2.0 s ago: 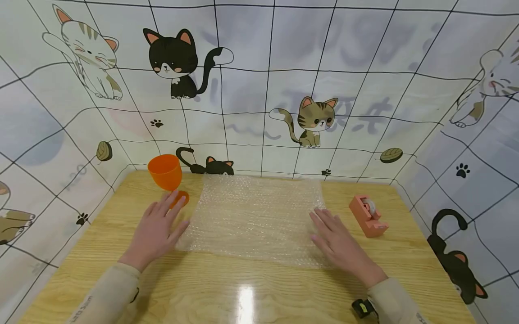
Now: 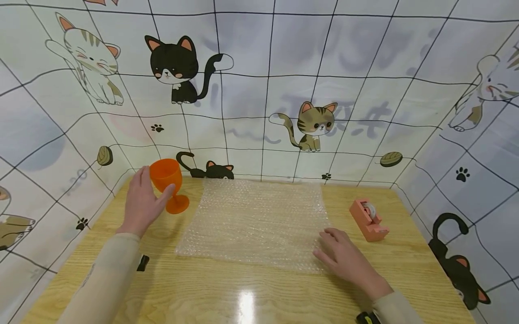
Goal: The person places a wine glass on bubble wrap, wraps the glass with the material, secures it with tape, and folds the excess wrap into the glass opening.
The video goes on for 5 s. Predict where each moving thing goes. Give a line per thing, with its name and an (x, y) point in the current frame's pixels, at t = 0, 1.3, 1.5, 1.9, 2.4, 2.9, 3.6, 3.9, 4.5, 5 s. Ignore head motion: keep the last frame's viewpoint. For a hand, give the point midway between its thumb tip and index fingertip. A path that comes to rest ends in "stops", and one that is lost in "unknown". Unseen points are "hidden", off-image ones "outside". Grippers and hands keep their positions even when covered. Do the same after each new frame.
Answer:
orange plastic wine glass: (169, 184) (169, 183) (169, 183) (170, 184) (174, 185) (177, 188) (181, 187) (186, 189) (195, 191) (202, 193)
left hand: (163, 175) (166, 171) (167, 171) (167, 172) (171, 173) (175, 176) (180, 175) (185, 178) (195, 181) (202, 183)
right hand: (321, 242) (325, 252) stops

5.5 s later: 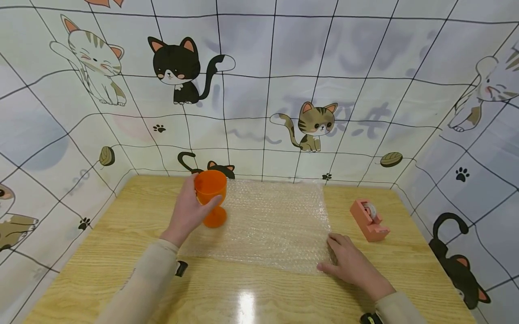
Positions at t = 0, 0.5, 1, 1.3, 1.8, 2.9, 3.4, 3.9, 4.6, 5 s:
orange plastic wine glass: (212, 195) (222, 198) (232, 200) (238, 202) (247, 204) (274, 208) (282, 210) (291, 214) (299, 218) (304, 218)
left hand: (213, 186) (224, 187) (235, 190) (242, 191) (252, 193) (280, 197) (285, 197) (294, 197) (303, 201) (306, 199)

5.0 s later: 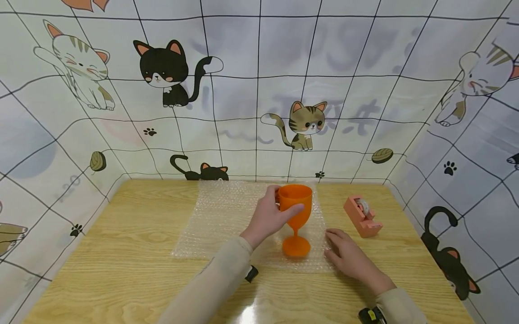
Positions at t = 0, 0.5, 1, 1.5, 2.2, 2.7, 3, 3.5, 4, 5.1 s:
orange plastic wine glass: (296, 217) (300, 219) (302, 220) (306, 221) (309, 224) (309, 225) (309, 227) (308, 227) stops
left hand: (298, 198) (299, 196) (301, 196) (305, 199) (308, 204) (308, 206) (307, 209) (305, 210) (304, 208) (304, 205)
right hand: (328, 243) (329, 243) (329, 243) (329, 243) (329, 243) (328, 242) (328, 243) (328, 243) (329, 239) (326, 226)

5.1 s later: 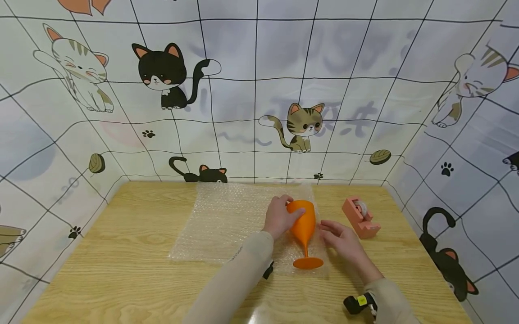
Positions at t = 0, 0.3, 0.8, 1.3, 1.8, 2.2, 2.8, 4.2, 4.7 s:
orange plastic wine glass: (302, 229) (302, 230) (304, 228) (304, 230) (304, 231) (302, 232) (299, 232) (290, 231) (286, 232)
left hand: (302, 206) (301, 206) (309, 208) (310, 211) (310, 213) (307, 214) (301, 214) (291, 213) (286, 215)
right hand: (324, 227) (321, 227) (321, 230) (323, 231) (323, 229) (322, 226) (315, 226) (302, 220) (296, 219)

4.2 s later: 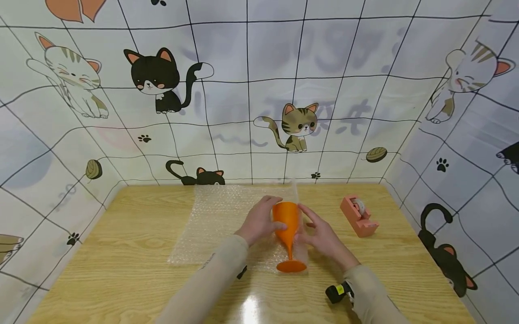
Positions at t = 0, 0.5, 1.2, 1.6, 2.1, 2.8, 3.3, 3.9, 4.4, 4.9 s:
orange plastic wine glass: (287, 231) (283, 232) (279, 232) (276, 232) (273, 232) (269, 232) (267, 231) (266, 231) (263, 231) (259, 231)
left hand: (288, 213) (283, 215) (275, 218) (273, 217) (274, 220) (268, 221) (265, 217) (264, 217) (259, 218) (256, 212)
right hand: (299, 220) (293, 219) (284, 217) (280, 217) (274, 217) (274, 214) (272, 215) (270, 215) (264, 215) (260, 215)

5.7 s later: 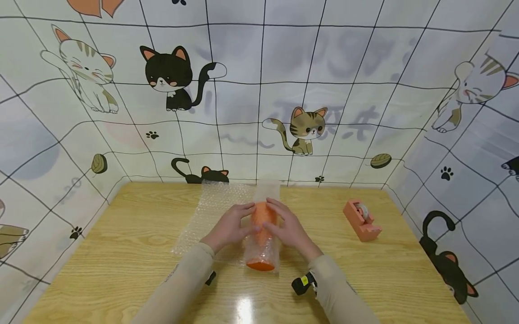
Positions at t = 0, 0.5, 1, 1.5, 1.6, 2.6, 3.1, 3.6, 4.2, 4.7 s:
left hand: (261, 218) (256, 218) (253, 219) (257, 223) (258, 224) (255, 225) (252, 225) (251, 226) (248, 213) (254, 218)

